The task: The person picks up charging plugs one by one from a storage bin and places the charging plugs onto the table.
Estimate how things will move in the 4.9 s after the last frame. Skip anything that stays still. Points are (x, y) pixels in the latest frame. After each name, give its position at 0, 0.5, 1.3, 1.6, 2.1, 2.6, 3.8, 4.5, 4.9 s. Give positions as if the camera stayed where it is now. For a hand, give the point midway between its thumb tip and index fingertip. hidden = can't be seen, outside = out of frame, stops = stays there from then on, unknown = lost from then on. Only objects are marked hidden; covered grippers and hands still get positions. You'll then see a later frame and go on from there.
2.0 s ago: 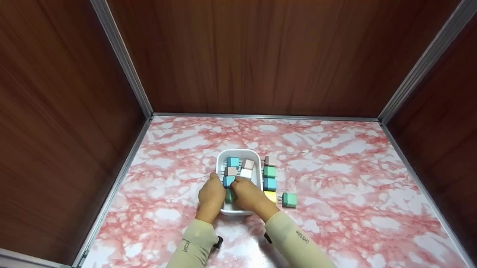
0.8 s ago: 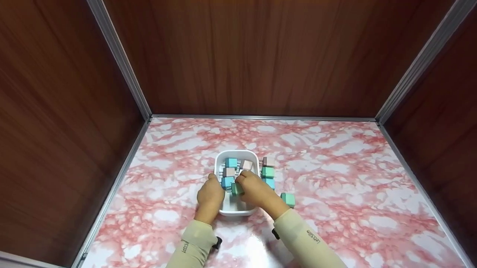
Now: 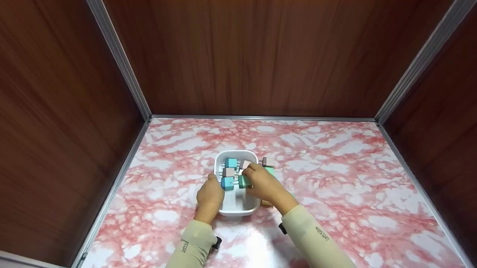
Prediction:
green charging plug: (244, 182) (250, 178) (263, 174) (268, 173) (275, 173) (281, 176) (286, 183) stops
right hand: (250, 180) (256, 176) (267, 171) (272, 171) (280, 172) (283, 175) (287, 182) stops

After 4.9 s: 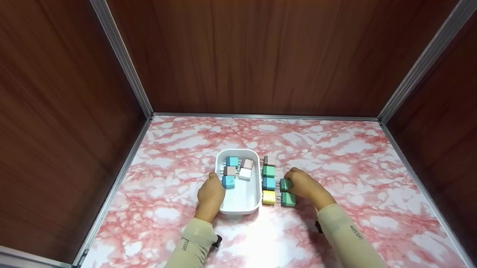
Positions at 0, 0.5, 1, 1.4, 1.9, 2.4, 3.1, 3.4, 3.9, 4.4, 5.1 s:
right hand: (290, 183) (288, 182) (284, 173) (278, 167) (265, 163) (249, 167) (238, 176) (235, 180) stops

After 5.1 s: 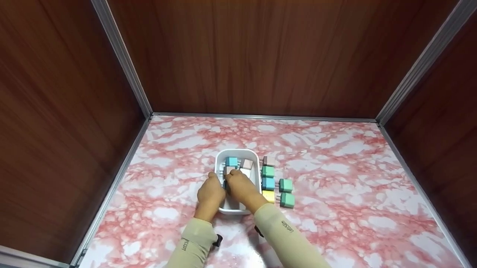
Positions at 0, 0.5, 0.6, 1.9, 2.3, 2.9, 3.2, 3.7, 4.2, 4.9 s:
blue charging plug: (226, 185) (226, 187) (227, 186) (236, 184) (242, 177) (249, 173) (254, 170) (261, 165) (267, 163) (276, 163)
right hand: (233, 181) (235, 184) (235, 183) (243, 181) (246, 175) (253, 170) (257, 166) (264, 163) (270, 162) (281, 161)

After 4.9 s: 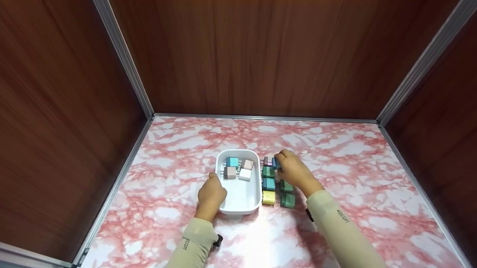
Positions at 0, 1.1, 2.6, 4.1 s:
blue charging plug: (277, 163) (283, 170) (282, 173) hidden
right hand: (281, 161) (288, 167) (287, 169) (274, 157)

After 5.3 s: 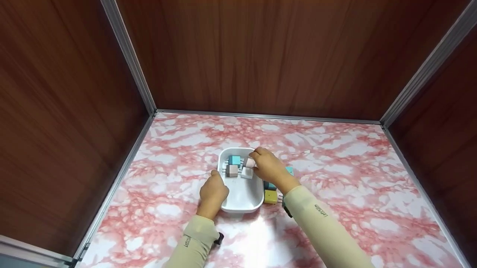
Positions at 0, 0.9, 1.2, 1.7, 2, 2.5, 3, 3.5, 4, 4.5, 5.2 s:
right hand: (256, 159) (243, 167) (240, 169) (236, 169) (235, 168) (233, 169) (234, 169) (234, 170) (234, 168) (237, 167) (244, 166)

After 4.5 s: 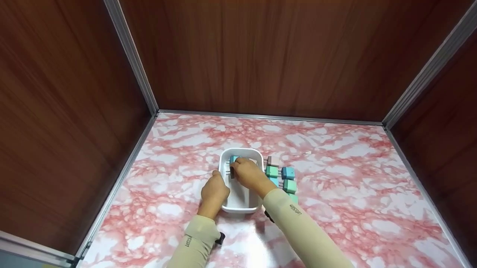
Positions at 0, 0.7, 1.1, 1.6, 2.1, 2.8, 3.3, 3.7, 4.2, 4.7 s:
pinkish-brown charging plug: (233, 173) (239, 170) (242, 168) (248, 164) (252, 161) (260, 158) (266, 157) (270, 156) (277, 156) (284, 157)
right hand: (238, 167) (245, 166) (248, 163) (253, 159) (257, 156) (265, 153) (272, 152) (276, 151) (283, 152) (289, 154)

